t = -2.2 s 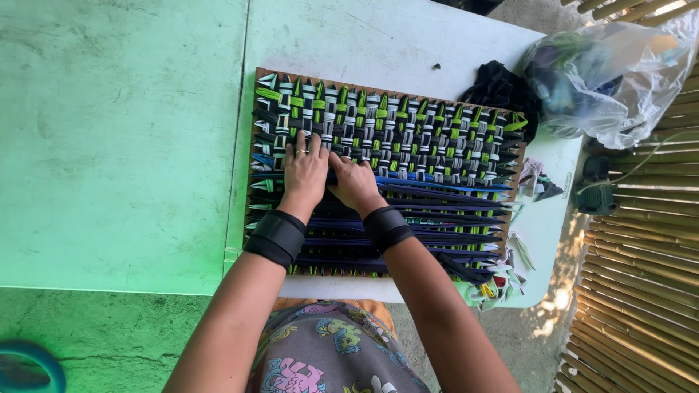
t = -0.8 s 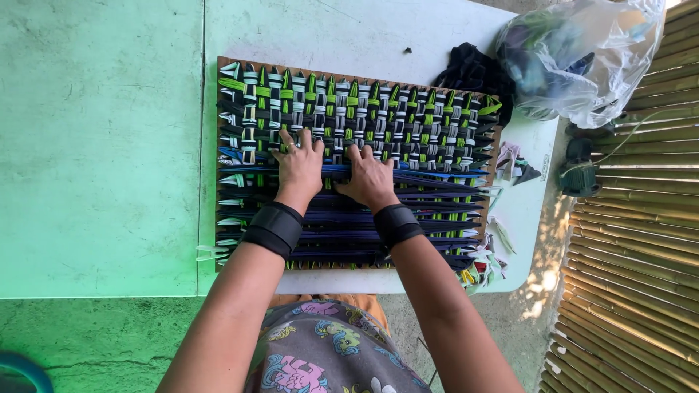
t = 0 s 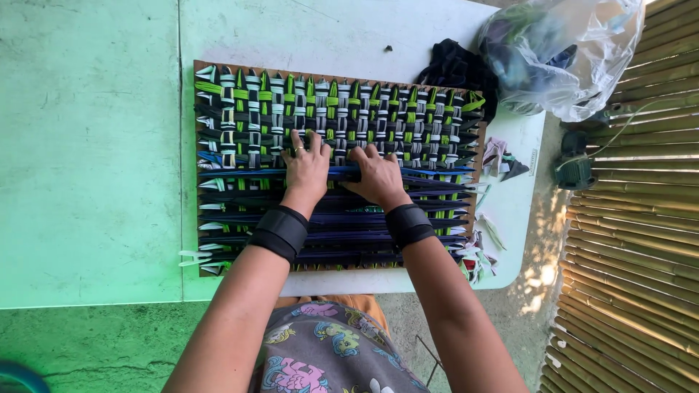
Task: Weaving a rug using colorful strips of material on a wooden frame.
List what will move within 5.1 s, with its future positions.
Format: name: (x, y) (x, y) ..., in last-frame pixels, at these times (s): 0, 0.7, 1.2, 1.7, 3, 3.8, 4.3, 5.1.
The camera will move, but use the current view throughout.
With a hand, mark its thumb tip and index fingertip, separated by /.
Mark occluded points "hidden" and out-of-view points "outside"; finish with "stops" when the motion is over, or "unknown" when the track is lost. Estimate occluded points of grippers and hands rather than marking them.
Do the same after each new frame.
left hand: (317, 172)/(319, 145) (340, 171)/(342, 152) (339, 171)/(340, 156) (357, 172)/(361, 156) (380, 182)/(379, 158) (388, 175)/(389, 157) (413, 188)/(409, 161) (426, 187)/(417, 159)
right hand: (346, 186)/(355, 157) (353, 185)/(357, 155) (364, 191)/(375, 156) (383, 189)/(391, 161) (400, 186)/(409, 163) (418, 194)/(427, 166) (434, 184)/(436, 170) (439, 183)/(445, 159)

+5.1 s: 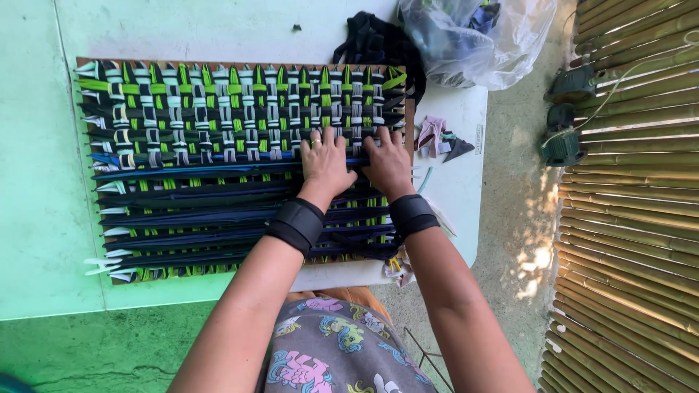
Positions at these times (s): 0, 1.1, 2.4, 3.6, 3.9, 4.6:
blue and navy fabric strip bundle: (249, 167) (249, 167) (220, 173) (216, 171) (240, 175) (217, 183)
left hand: (350, 175)/(337, 146) (354, 166)/(347, 149) (146, 181)/(139, 173) (119, 176)/(114, 165) (123, 183)/(115, 172) (229, 193)/(239, 158)
right hand: (367, 169)/(367, 143) (379, 176)/(378, 151) (245, 171)/(251, 162) (243, 170)/(249, 161) (180, 197)/(187, 169) (144, 165)/(153, 171)

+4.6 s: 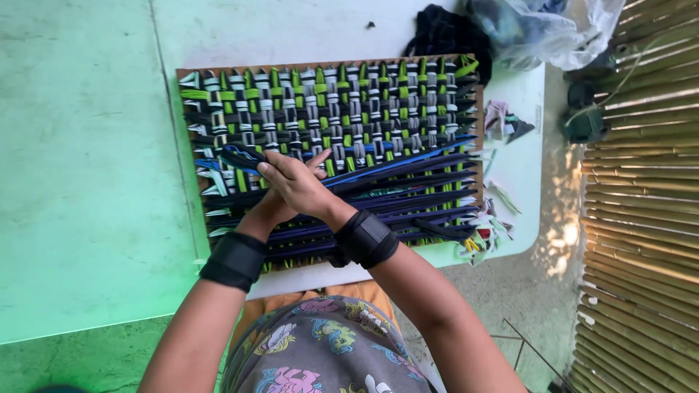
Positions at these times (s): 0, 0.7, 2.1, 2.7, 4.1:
blue and navy fabric strip bundle: (333, 178) (424, 187) (446, 200) (430, 210) (425, 162)
left hand: (317, 189)/(325, 156) (408, 229)/(405, 221) (431, 160)/(428, 162) (438, 177)/(435, 172) (386, 139)/(384, 134)
right hand: (260, 166)/(261, 172) (443, 153)/(441, 146) (449, 163)/(451, 159) (443, 163)/(441, 165) (440, 177)/(471, 148)

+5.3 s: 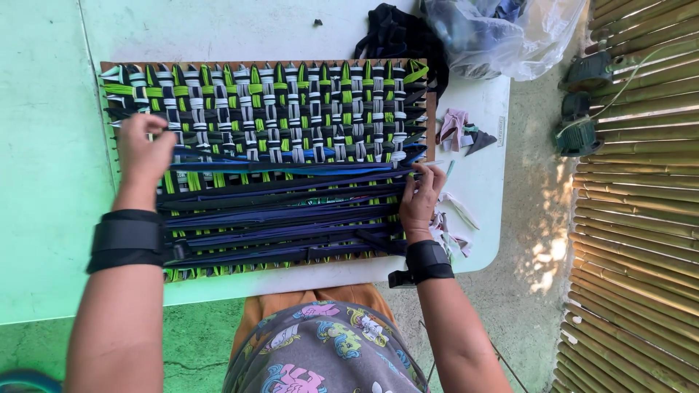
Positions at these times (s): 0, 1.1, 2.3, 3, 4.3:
blue and navy fabric strip bundle: (286, 165) (312, 162) stops
left hand: (170, 137)/(161, 126) (367, 191)/(369, 192) (383, 175)/(374, 162) (370, 184)/(368, 164) (376, 172)/(364, 165)
right hand: (411, 179)/(417, 165) (393, 175)/(397, 173) (395, 182)/(405, 171) (405, 183)/(405, 176) (398, 180)/(413, 166)

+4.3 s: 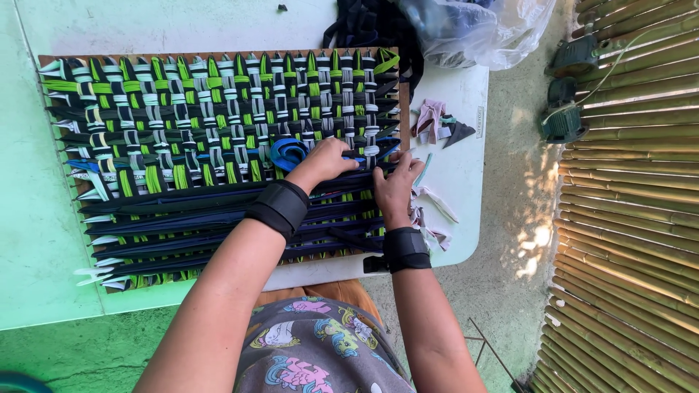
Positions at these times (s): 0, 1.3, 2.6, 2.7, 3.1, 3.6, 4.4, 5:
blue and navy fabric strip bundle: (292, 154) (272, 153) (255, 162) (241, 164) (232, 170) (247, 183) (344, 203) (362, 202)
left hand: (356, 163)/(344, 155) (333, 166)/(315, 160) (98, 176)/(101, 179) (83, 177)/(79, 172) (103, 181)/(96, 182) (111, 196)/(112, 193) (330, 231)/(346, 225) (341, 169)/(337, 167)
right hand: (379, 170)/(393, 156) (381, 168)/(388, 160) (354, 177)/(359, 160) (355, 177)/(363, 161) (343, 175)/(351, 155) (125, 198)/(144, 198) (340, 144)/(333, 157) (374, 155)/(372, 160)

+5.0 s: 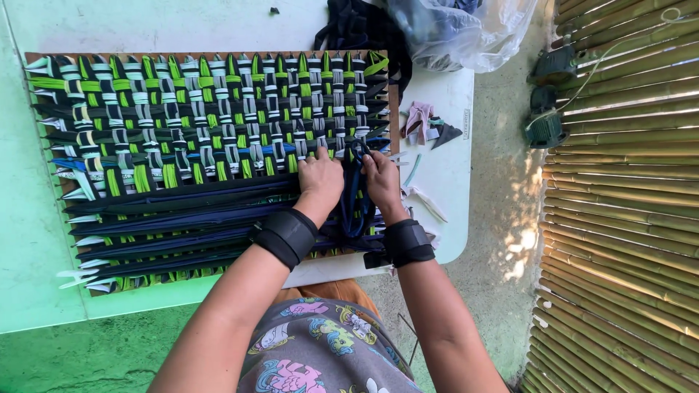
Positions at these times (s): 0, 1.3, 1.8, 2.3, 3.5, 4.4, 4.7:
blue and navy fabric strip bundle: (355, 202) (361, 209) (362, 206) (360, 201) (221, 166) (272, 150) (264, 152)
left hand: (333, 170)/(330, 168) (344, 176)/(337, 173) (336, 177)/(332, 174) (330, 163)/(326, 163) (50, 150)/(61, 155) (339, 173)/(336, 160) (323, 171)/(321, 165)
right hand: (365, 155)/(364, 161) (348, 167)/(352, 169) (349, 168)/(351, 168) (359, 169)/(359, 161) (367, 149)/(367, 155) (352, 170)/(352, 170) (346, 176)/(349, 172)

